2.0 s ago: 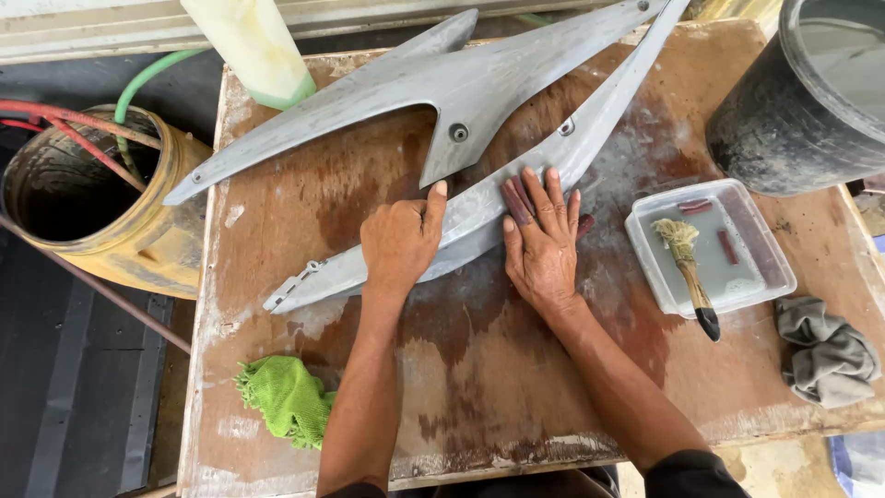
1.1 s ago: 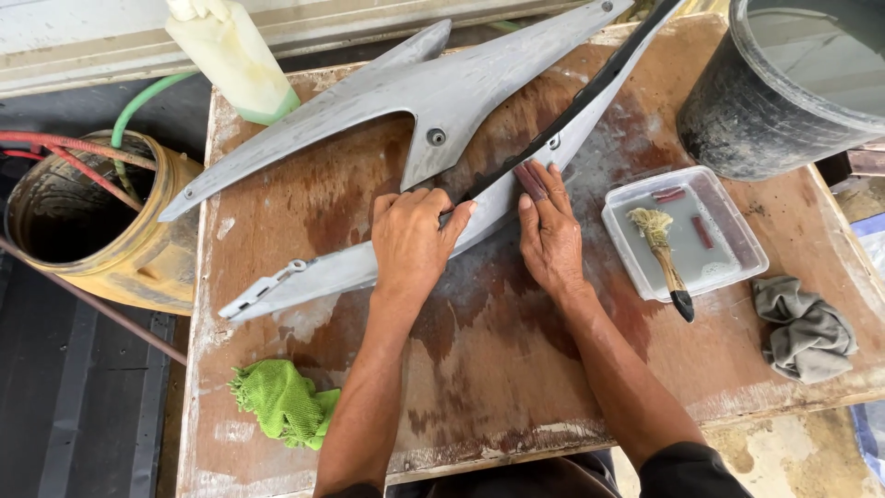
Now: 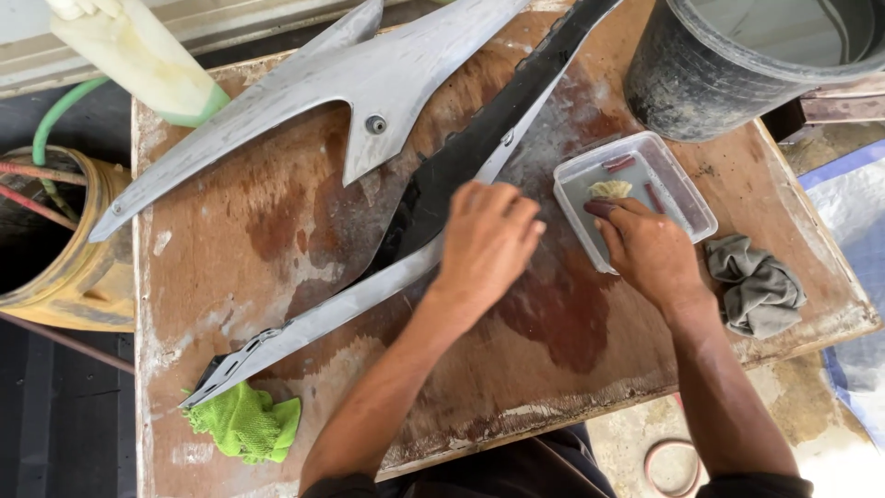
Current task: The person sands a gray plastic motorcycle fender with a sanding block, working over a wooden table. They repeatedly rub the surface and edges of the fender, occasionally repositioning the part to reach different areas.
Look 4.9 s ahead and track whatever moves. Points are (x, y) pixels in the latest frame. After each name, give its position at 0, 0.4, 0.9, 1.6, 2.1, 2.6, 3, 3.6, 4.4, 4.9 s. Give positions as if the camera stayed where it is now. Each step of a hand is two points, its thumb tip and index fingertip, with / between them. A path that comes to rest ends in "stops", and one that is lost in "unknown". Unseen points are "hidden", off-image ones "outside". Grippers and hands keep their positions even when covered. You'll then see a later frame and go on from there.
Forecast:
long curved gray plastic fender: (436, 221) (436, 221) (436, 221) (436, 221) (436, 221) (431, 231) (409, 229) (382, 213) stops
folded maroon sandpaper block: (599, 208) (619, 202) (614, 208) (605, 216) (605, 204) (470, 221) (416, 221) (381, 189) (370, 203) (378, 194)
wooden-handled paintbrush: (613, 198) (634, 194) (657, 201) (677, 211) (647, 198) (687, 217) stops
left hand: (534, 224)/(528, 213) (608, 244)/(603, 232) (611, 213)/(595, 211) (592, 217)/(591, 199) (574, 219)/(571, 213) (409, 275)/(395, 275) (370, 225)/(361, 245) (327, 192)/(331, 237) stops
right hand: (593, 221)/(605, 229) (628, 237)/(636, 239) (631, 246)/(638, 247) (601, 239)/(613, 241) (601, 217)/(630, 229) (467, 243)/(460, 218) (412, 246)/(400, 203) (379, 214)/(365, 175) (367, 222)/(353, 192) (380, 213)/(362, 185)

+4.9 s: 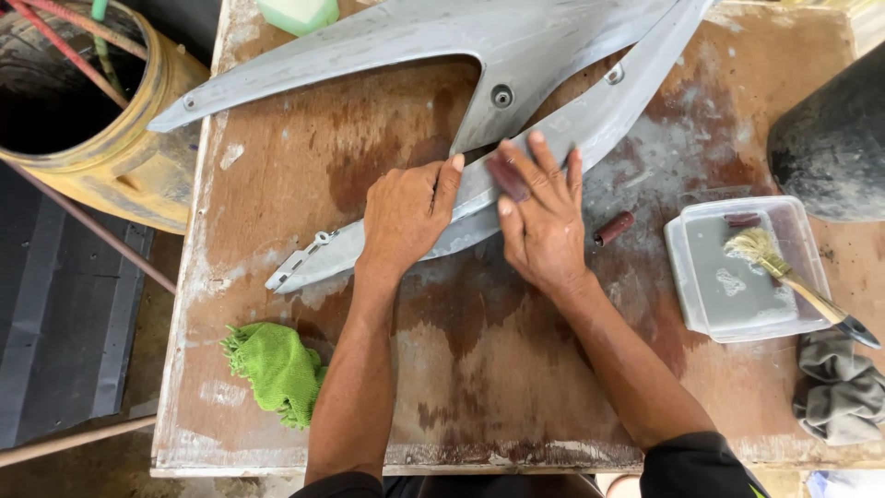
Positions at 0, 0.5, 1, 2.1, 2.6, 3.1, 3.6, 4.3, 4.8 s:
long curved gray plastic fender: (477, 194) (504, 186) (497, 187) (493, 185) (490, 182) (494, 177) (503, 174) (516, 166) (520, 166)
folded maroon sandpaper block: (506, 176) (569, 138) (534, 155) (537, 167) (526, 192) (540, 188) (574, 159) (607, 121) (617, 113)
right hand: (504, 198)/(489, 159) (557, 160)/(555, 123) (528, 179)/(517, 147) (530, 187)/(520, 151) (519, 212)/(510, 171) (531, 205)/(524, 167) (566, 178)/(559, 138) (600, 143)/(596, 108) (607, 137)/(603, 111)

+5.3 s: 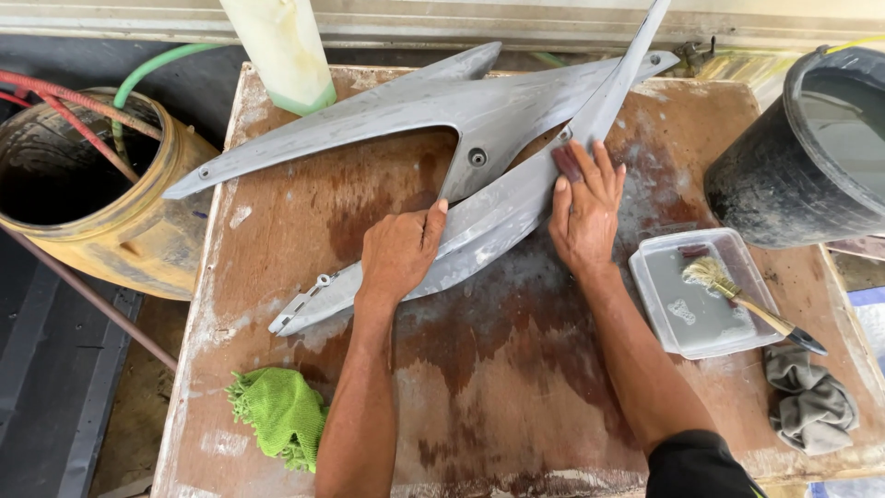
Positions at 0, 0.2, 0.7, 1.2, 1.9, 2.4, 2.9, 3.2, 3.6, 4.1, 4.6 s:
folded maroon sandpaper block: (567, 163) (558, 161) (543, 167) (532, 175) (501, 201) (462, 224) (466, 222) (467, 219) (517, 202) (541, 179) (565, 150)
right hand: (560, 178)/(555, 164) (553, 178)/(547, 157) (538, 182)/(530, 160) (529, 193)/(518, 172) (496, 220)/(488, 194) (458, 242)/(451, 219) (465, 236)/(454, 214) (465, 236)/(458, 218) (513, 221)/(503, 201) (538, 195)/(530, 185) (558, 169)/(555, 148)

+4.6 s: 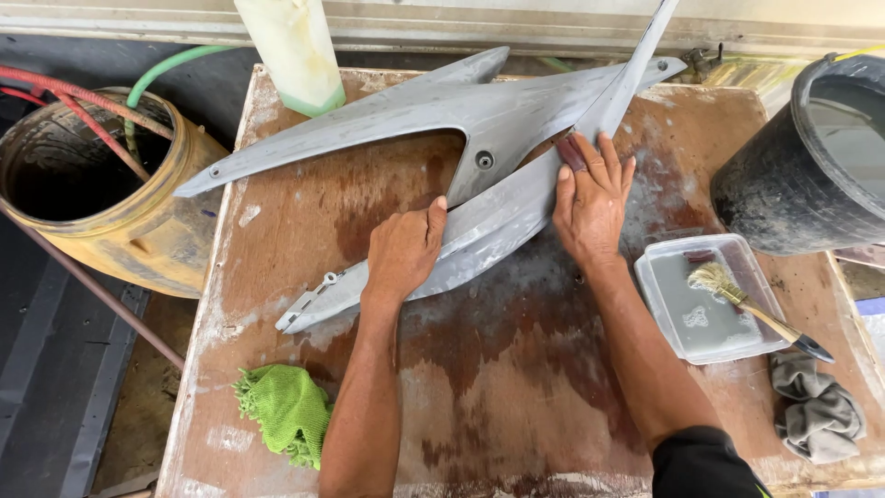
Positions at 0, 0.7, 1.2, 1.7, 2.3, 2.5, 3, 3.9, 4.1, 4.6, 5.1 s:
folded maroon sandpaper block: (571, 152) (502, 236) (516, 227) (547, 198) (537, 204) (483, 242) (462, 258) (496, 237) (532, 211) (527, 215) (577, 155)
right hand: (563, 171)/(560, 150) (498, 254)/(488, 220) (509, 241)/(501, 211) (542, 215)/(534, 187) (533, 219)/(527, 193) (478, 259)/(469, 230) (458, 277)/(446, 249) (492, 252)/(479, 222) (526, 230)/(522, 199) (521, 231)/(515, 202) (572, 173)/(567, 152)

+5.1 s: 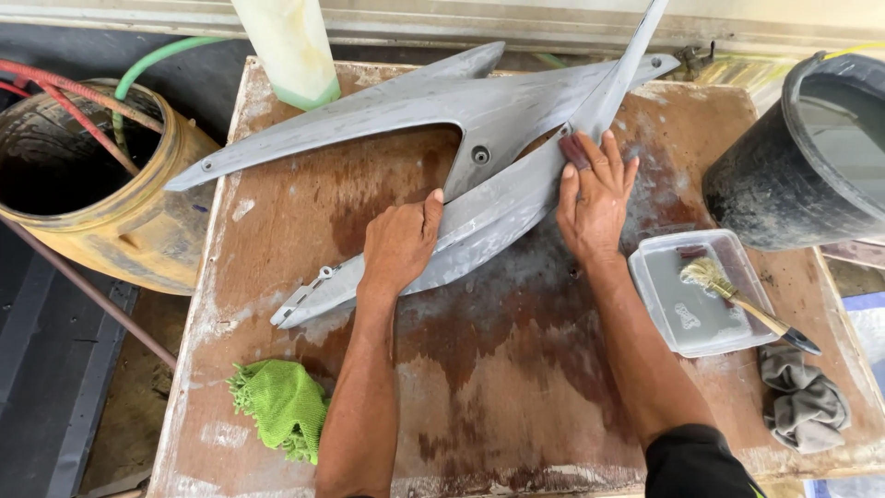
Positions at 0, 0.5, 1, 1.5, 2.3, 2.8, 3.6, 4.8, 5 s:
long curved gray plastic fender: (489, 212) (483, 214) (484, 213) (484, 212) (482, 211) (488, 212) (495, 224) (526, 187) (530, 190)
folded maroon sandpaper block: (574, 151) (478, 227) (475, 212) (481, 213) (466, 224) (483, 216) (515, 194) (588, 155) (590, 160)
left hand: (435, 190)/(420, 250) (438, 193)/(419, 250) (437, 194)/(422, 251) (437, 193)/(422, 252) (435, 191)/(421, 250) (439, 195)/(423, 235) (467, 201)/(447, 224) (393, 181)/(383, 152) (422, 185)/(393, 162)
right hand: (568, 168)/(563, 148) (474, 243)/(463, 224) (474, 227)/(461, 203) (478, 230)/(466, 204) (463, 241)/(455, 213) (470, 232)/(470, 204) (491, 248)/(500, 192) (551, 200)/(571, 143) (550, 200)/(577, 147)

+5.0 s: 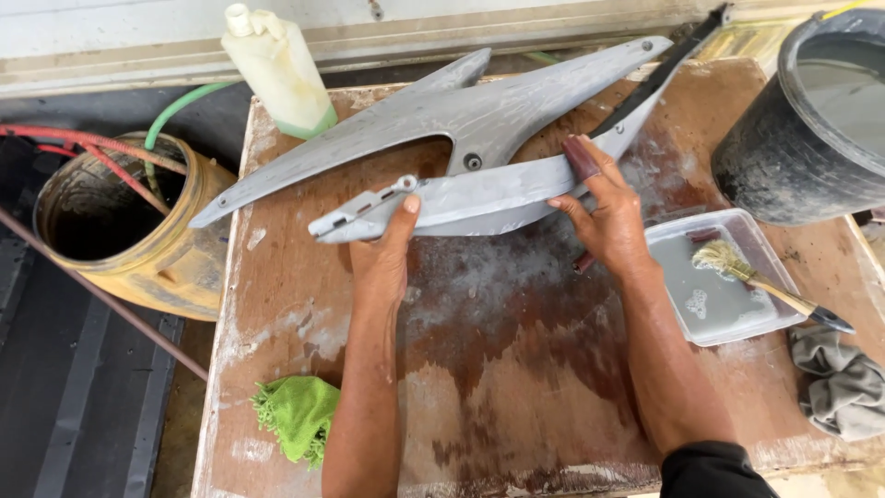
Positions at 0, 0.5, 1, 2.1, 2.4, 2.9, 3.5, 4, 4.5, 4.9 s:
long curved gray plastic fender: (523, 194) (531, 197) (537, 193) (564, 197) (558, 197) (535, 193) (534, 194) (539, 194) (541, 193) (531, 196)
folded maroon sandpaper block: (579, 156) (532, 197) (524, 203) (510, 219) (504, 227) (526, 206) (543, 204) (497, 234) (496, 233) (549, 203)
left hand: (417, 201)/(389, 182) (417, 200)/(396, 201) (437, 214)/(420, 211) (477, 216)/(473, 238) (474, 219)/(469, 237) (425, 220)/(410, 214) (428, 210)/(414, 208) (438, 215)/(426, 216) (442, 215)/(432, 225) (430, 213)/(418, 217)
right hand: (545, 200)/(564, 145) (513, 220)/(520, 181) (510, 230)/(513, 185) (503, 248)/(498, 198) (493, 258)/(490, 206) (510, 229)/(513, 186) (527, 226)/(531, 187) (492, 251)/(481, 214) (490, 252)/(479, 216) (541, 221)/(535, 187)

